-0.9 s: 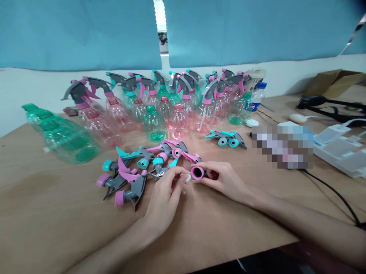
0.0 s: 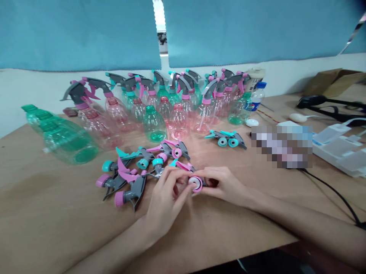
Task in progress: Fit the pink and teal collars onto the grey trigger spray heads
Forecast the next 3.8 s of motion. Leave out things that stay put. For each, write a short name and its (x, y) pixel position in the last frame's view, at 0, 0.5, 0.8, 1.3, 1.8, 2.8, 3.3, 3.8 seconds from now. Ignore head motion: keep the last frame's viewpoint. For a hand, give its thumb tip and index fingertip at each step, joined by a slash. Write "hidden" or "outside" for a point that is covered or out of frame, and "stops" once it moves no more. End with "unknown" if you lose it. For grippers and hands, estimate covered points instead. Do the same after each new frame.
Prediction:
grey spray head with pink trigger and collar: (197, 178) (197, 178) (198, 177) (198, 177) (198, 177) (198, 176) (199, 173) (208, 151)
small white plastic insert: (194, 183) (197, 181) (198, 181) (199, 182) (198, 181) (197, 181) (197, 177) (206, 154)
left hand: (191, 185)/(192, 178) (196, 194)/(202, 188) (199, 196)/(203, 189) (202, 198)/(204, 189) (195, 190)/(198, 186) (195, 190)/(198, 179) (191, 183)/(191, 177) (196, 199)/(202, 199)
right hand: (196, 192)/(189, 180) (197, 187)/(190, 177) (198, 188)/(191, 177) (198, 190)/(191, 179) (198, 190)/(193, 182) (198, 188)/(189, 177) (197, 185)/(193, 173) (204, 162)/(204, 155)

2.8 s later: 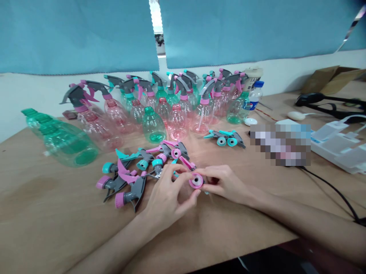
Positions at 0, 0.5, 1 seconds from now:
grey spray head with pink trigger and collar: (197, 176) (198, 173) (207, 151)
small white plastic insert: (196, 180) (197, 177) (205, 154)
left hand: (195, 189)/(197, 179) (190, 183)/(190, 176) (196, 198)/(201, 199)
right hand: (197, 187)/(189, 177) (197, 185)/(192, 173) (203, 162)/(203, 155)

